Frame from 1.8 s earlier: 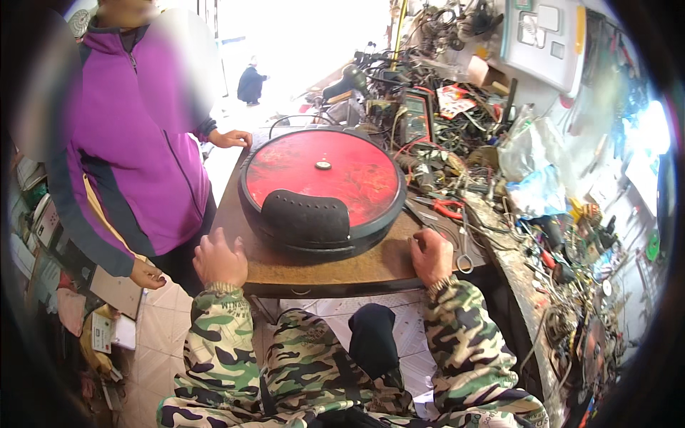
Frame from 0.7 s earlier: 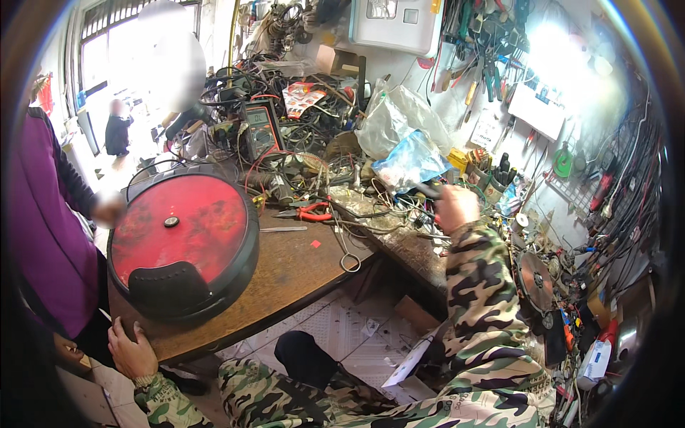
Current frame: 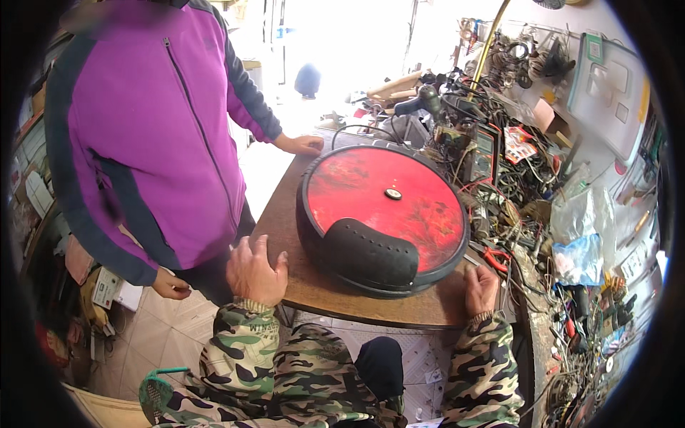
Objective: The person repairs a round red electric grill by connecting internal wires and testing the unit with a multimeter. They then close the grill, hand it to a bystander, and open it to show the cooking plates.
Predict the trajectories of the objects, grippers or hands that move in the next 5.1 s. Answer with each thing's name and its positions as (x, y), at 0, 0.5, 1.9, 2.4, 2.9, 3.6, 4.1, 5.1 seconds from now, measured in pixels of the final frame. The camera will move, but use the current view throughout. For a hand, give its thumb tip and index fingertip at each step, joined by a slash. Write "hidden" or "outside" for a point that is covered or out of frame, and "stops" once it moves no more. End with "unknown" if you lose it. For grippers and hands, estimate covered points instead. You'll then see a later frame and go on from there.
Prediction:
left hand: (280, 256)/(261, 237) (280, 258)/(259, 238) (277, 258)/(258, 239) (278, 258)/(261, 238) (281, 256)/(262, 235) (261, 275)/(249, 252) (274, 259)/(258, 239) (257, 262)/(245, 242)
right hand: (471, 265)/(473, 279) (466, 267)/(467, 282) (464, 272)/(465, 271) (465, 273)/(466, 273) (401, 398)/(401, 405) (392, 379)/(395, 384) (419, 363)/(422, 364) (369, 397)/(369, 372)

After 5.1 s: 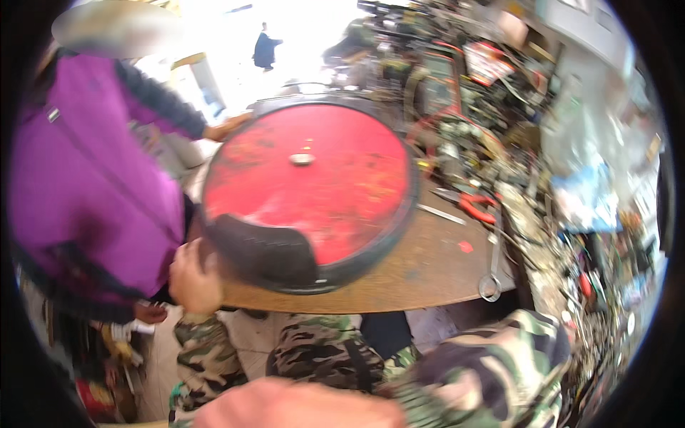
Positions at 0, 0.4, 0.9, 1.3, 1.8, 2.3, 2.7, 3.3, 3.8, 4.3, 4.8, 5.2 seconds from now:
metal tweezers: hidden hidden (469, 163) (466, 165) (441, 205) (449, 200) (456, 197) (471, 165) (466, 171) (461, 170) (467, 172) (468, 173)
right hand: (284, 423)/(268, 402) (391, 315)/(395, 307) (465, 167)/(462, 188) (458, 170)/(455, 190) (434, 210)/(445, 205) (446, 213)/(449, 203) (449, 191)/(453, 181) (495, 171)/(490, 163) (490, 175)/(484, 171) (485, 177)/(481, 169) (492, 178)/(487, 170) (493, 177)/(489, 171)

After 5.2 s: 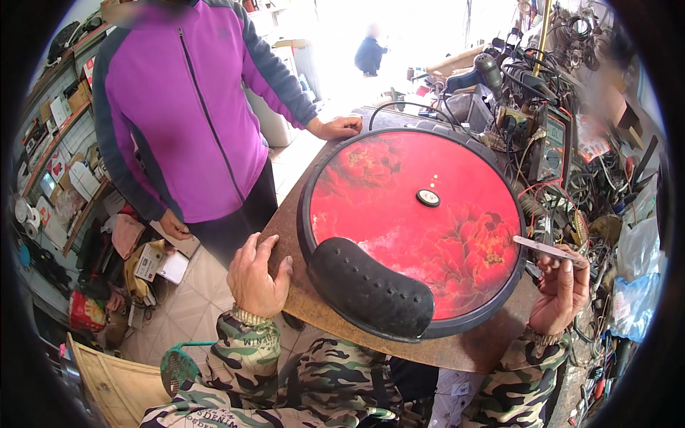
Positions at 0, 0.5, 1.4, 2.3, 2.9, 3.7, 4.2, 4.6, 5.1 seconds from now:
metal tweezers: (549, 250) (549, 247) (540, 248) (544, 251) (533, 266) (540, 248) (556, 235) (522, 186) hidden
right hand: (569, 260)/(567, 253) (570, 259)/(565, 252) (561, 257)/(555, 255) (570, 262)/(562, 258) (539, 259)/(541, 258) (534, 255)/(541, 251) (548, 248)/(544, 249) (522, 205)/(523, 191) (513, 213)/(519, 212)

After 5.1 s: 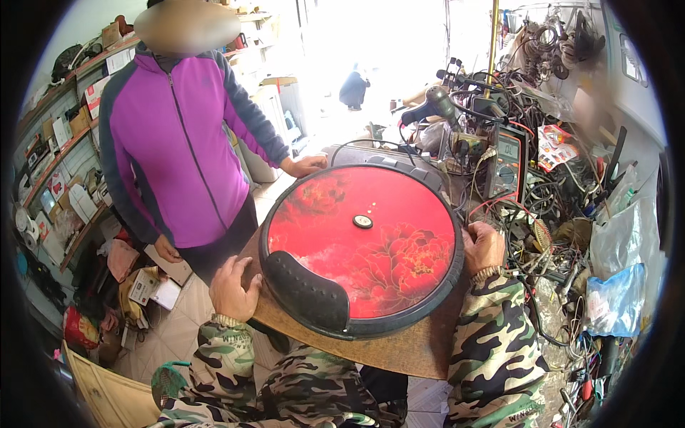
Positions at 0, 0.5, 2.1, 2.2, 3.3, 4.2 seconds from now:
left hand: (257, 279)/(246, 260) (259, 282)/(246, 263) (360, 297)/(378, 236) (359, 297)/(380, 239) (350, 302)/(369, 240) (368, 297)/(383, 234)
right hand: (462, 231)/(469, 230) (459, 242)/(461, 239) (370, 332)/(412, 270) (371, 332)/(412, 270) (355, 322)/(398, 234) (375, 326)/(406, 245)

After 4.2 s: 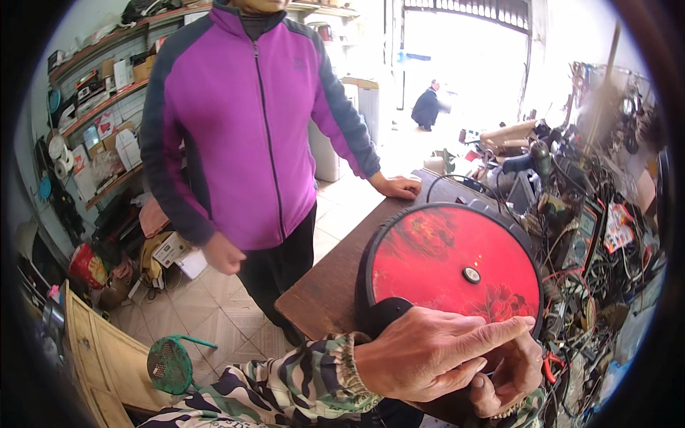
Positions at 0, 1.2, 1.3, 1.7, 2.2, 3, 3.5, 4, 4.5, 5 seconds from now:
left hand: (476, 356)/(526, 306) (474, 355)/(522, 294) (474, 353)/(521, 312) (468, 361)/(518, 292) (474, 357)/(524, 313) (464, 363)/(515, 309) (473, 365)/(520, 300) (476, 363)/(515, 271) (461, 363)/(512, 301) (474, 358)/(520, 285)
right hand: (466, 382)/(517, 309) (482, 374)/(549, 306) (494, 369)/(563, 299) (481, 383)/(560, 306) (466, 387)/(551, 306) (463, 387)/(549, 307) (462, 390)/(553, 307) (471, 382)/(569, 300) (457, 382)/(494, 321) (459, 385)/(552, 310)

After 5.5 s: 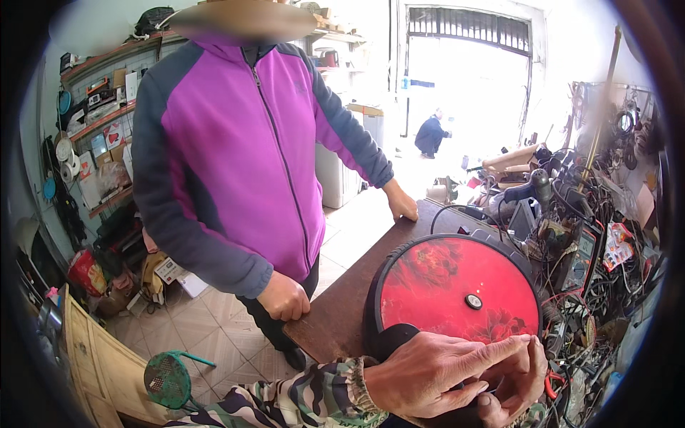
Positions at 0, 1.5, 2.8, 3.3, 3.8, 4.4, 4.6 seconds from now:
left hand: (478, 382)/(528, 320) (469, 382)/(513, 313) (471, 385)/(518, 325) (466, 387)/(513, 333) (471, 385)/(513, 335) (474, 383)/(525, 324) (480, 383)/(530, 318)
right hand: (481, 395)/(515, 338) (457, 401)/(502, 345) (455, 408)/(544, 335) (460, 402)/(534, 335) (452, 413)/(527, 339) (467, 412)/(540, 336) (473, 405)/(544, 331)

